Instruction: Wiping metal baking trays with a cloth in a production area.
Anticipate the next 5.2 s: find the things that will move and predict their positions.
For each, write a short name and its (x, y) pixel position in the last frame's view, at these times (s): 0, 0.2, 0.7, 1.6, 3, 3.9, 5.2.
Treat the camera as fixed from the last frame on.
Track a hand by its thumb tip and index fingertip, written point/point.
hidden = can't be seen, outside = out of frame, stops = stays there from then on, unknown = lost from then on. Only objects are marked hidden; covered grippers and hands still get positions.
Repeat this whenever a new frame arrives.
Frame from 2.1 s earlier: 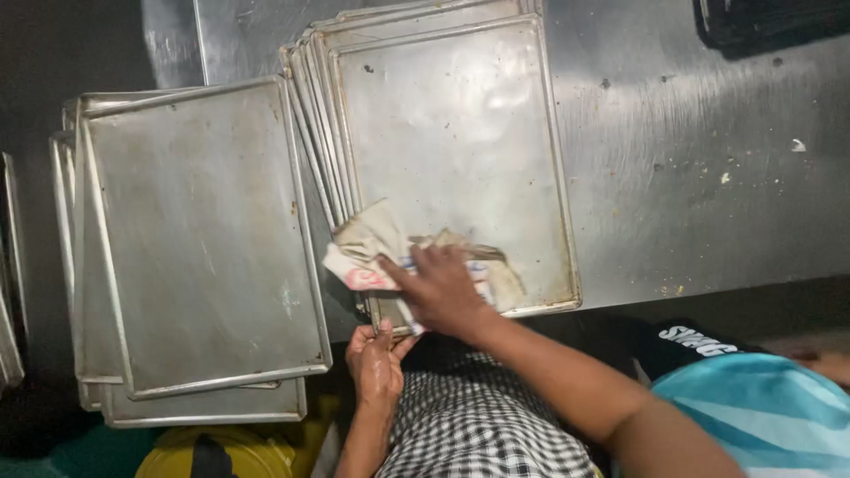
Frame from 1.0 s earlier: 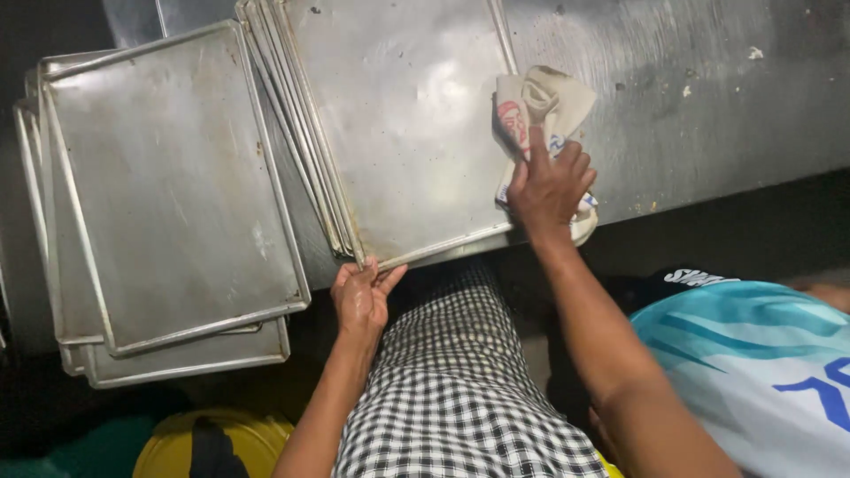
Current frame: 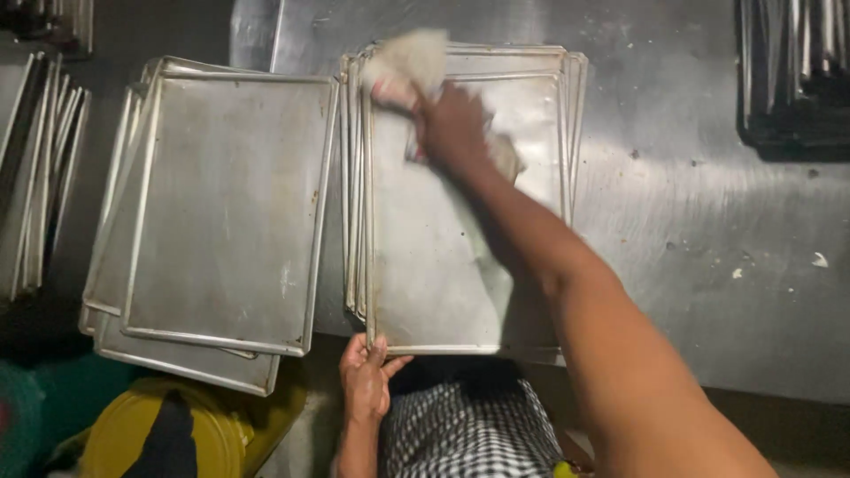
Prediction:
cream cloth with red and blue print: (432, 96) (449, 73) (661, 123) (419, 307) (482, 223) (434, 248) hidden
metal baking tray: (465, 215) (461, 201) (427, 194) (475, 221) hidden (141, 233) (141, 233)
metal baking tray: hidden hidden hidden (422, 99) (422, 99) (438, 169) (448, 158)
left hand: (381, 337)/(384, 342) (378, 330)/(379, 331) (331, 333)/(328, 327) (433, 350)/(427, 328) unknown
right hand: (417, 119)/(413, 83) (419, 116)/(434, 62) (654, 112)/(671, 96) (424, 327)/(401, 304) (474, 236)/(481, 206) (429, 272)/(421, 238) unknown

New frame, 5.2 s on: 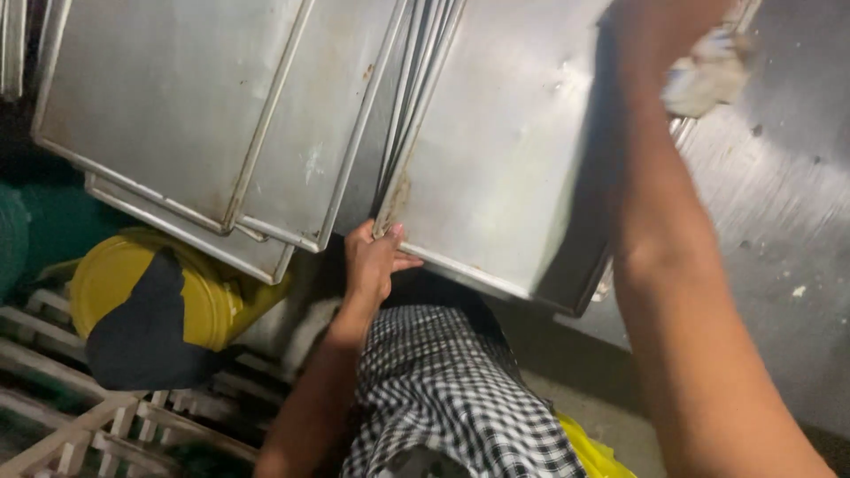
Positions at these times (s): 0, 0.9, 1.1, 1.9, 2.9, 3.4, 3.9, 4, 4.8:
cream cloth with red and blue print: hidden (693, 381) (653, 383) (649, 58) (727, 159) (597, 157) stops
metal baking tray: (545, 133) (295, 179) (405, 235) (530, 200) (241, 131) (194, 45) (270, 11) (277, 10) (229, 15)
stack of metal baking trays: (226, 119) (226, 119) (226, 119) (226, 119) (226, 119) (226, 119) (280, 42) (285, 40) (238, 35)
left hand: (397, 225)/(399, 225) (350, 195)/(344, 217) (453, 370)/(435, 369) (407, 271)/(411, 259) (159, 152)/(147, 129) (248, 190)/(271, 154) (188, 1)/outside outside (197, 167)/(218, 166)

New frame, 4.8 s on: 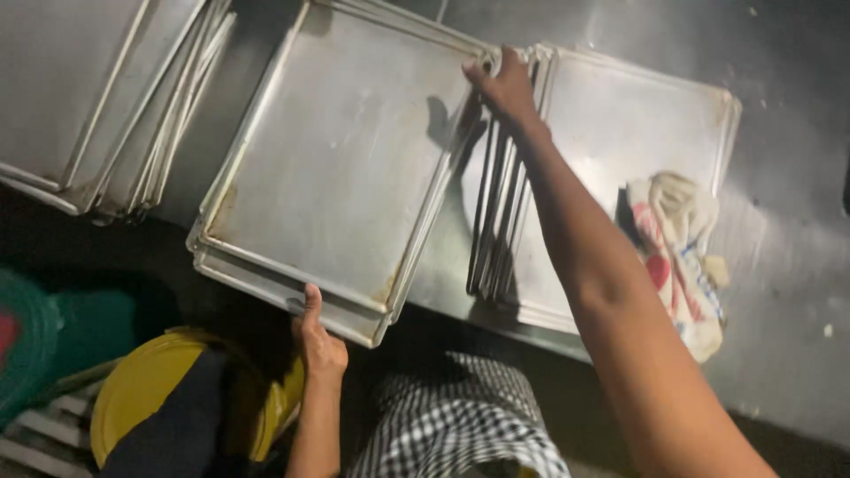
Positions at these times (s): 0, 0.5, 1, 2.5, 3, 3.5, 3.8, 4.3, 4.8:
cream cloth with red and blue print: (677, 255) (677, 255) (679, 235) (737, 152) (725, 279) (727, 317) (709, 331) (716, 340) (763, 290)
metal baking tray: (348, 157) (321, 162) (304, 221) stops
metal baking tray: (624, 186) (624, 186) (624, 186) (624, 186) (624, 186) (624, 186) (592, 201) (598, 203) (582, 231)
stack of metal baking trays: (345, 170) (333, 173) (319, 227) stops
left hand: (309, 290)/(310, 283) (331, 278)/(334, 272) (474, 332)/(465, 324) (514, 294)/(499, 311) (498, 310)/(481, 315) (488, 297)/(482, 298) (497, 306)/(486, 303) (527, 272)/(519, 259) (549, 350)/(519, 343)
right hand: (467, 72)/(508, 46) (401, 47)/(429, 49) (653, 259)/(691, 223) (634, 123)/(645, 100) (678, 294)/(708, 270) (707, 312)/(731, 297) (699, 320)/(708, 303) (719, 320)/(715, 308) (693, 311)/(717, 281)

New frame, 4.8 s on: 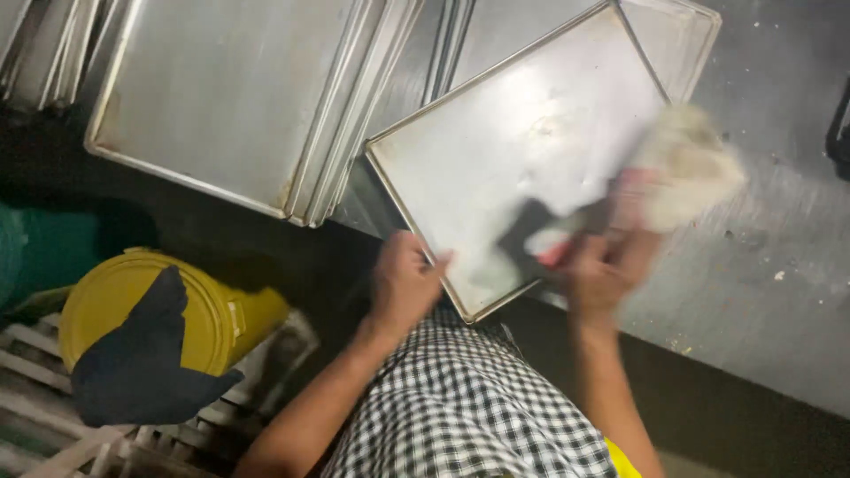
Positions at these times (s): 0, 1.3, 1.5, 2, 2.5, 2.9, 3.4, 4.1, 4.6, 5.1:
cream cloth with red and blue print: (657, 186) (771, 218) (674, 177) (588, 186) (531, 173) outside (568, 24) (445, 142) (707, 329) (521, 123)
metal baking tray: (525, 159) (485, 172) (164, 101) (227, 30) (212, 1) stops
metal baking tray: (657, 46) (657, 46) (657, 46) (657, 46) (657, 46) (657, 46) (657, 46) (525, 55) (455, 28) (499, 101)
left hand: (460, 264)/(433, 255) (390, 225)/(389, 219) (124, 240)/(100, 225) (142, 159)/(172, 114) (403, 185)/(395, 188) (420, 186)/(404, 191) (411, 175)/(396, 180) (401, 173)/(387, 183) outside (405, 215)/(391, 214)
right hand: (600, 225)/(625, 190) (808, 182)/(828, 173) (644, 207)/(661, 192) (569, 200)/(582, 188) (511, 195)/(519, 158) outside (560, 47)/(567, 39) (431, 154)/(432, 114) (713, 334)/(724, 324) (502, 155)/(516, 113)

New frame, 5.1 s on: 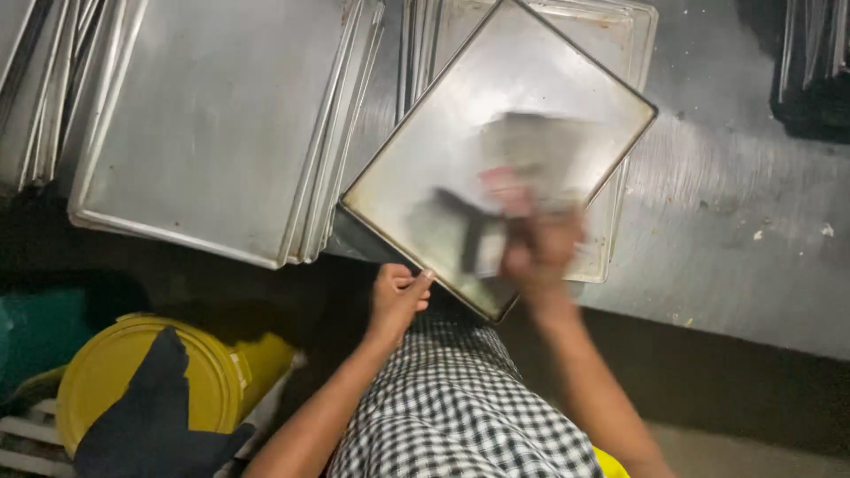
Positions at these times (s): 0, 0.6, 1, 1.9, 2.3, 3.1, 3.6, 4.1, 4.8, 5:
cream cloth with red and blue print: (529, 186) (498, 70) (678, 58) (573, 167) (576, 166) outside outside (494, 115) (681, 277) (707, 256)
metal baking tray: (499, 159) (493, 159) (496, 157) (214, 100) (223, 123) stops
metal baking tray: (604, 42) (604, 42) (604, 42) (604, 42) (604, 42) (557, 90) (547, 101) (524, 112) (494, 83) (517, 139)
left hand: (428, 273)/(414, 274) (442, 282)/(443, 273) (448, 274)/(444, 276) (137, 218)/(176, 190) (389, 250)/(393, 247) (452, 238)/(451, 237) (441, 239)/(441, 242) (424, 236)/(422, 237) (507, 191)/(492, 185) (528, 307)/(520, 306)
right hand: (515, 214)/(524, 182) (467, 82)/(499, 71) (660, 81)/(669, 46) (550, 180)/(560, 156) (551, 178)/(566, 155) outside outside (467, 141)/(471, 91) (699, 272)/(700, 265) (714, 252)/(721, 242)

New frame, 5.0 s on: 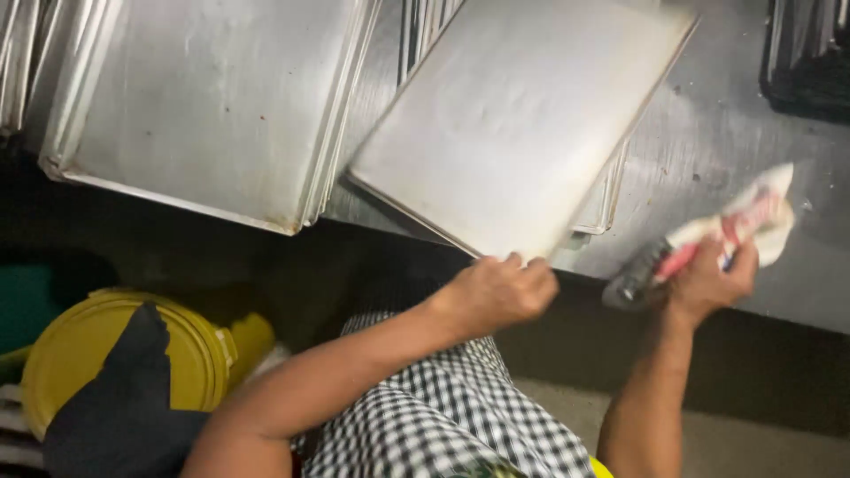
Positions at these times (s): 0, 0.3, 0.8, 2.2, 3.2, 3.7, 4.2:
cream cloth with red and blue print: (711, 239) (493, 155) outside (590, 163) outside outside (458, 150)
metal baking tray: (525, 113) (497, 118) (502, 121) (218, 78) (220, 70) stops
metal baking tray: hidden outside outside outside (545, 107) (521, 111) (527, 103)
left hand: (534, 287)/(526, 287) (419, 238)/(415, 230) (444, 248)/(439, 235) (167, 252)/(207, 197) (441, 203)/(440, 211) (426, 207)/(424, 214) (426, 202)/(423, 204)
right hand: (718, 235)/(725, 225) (482, 192)/(477, 159) outside (561, 174)/(576, 152) outside outside (456, 163)/(450, 125)

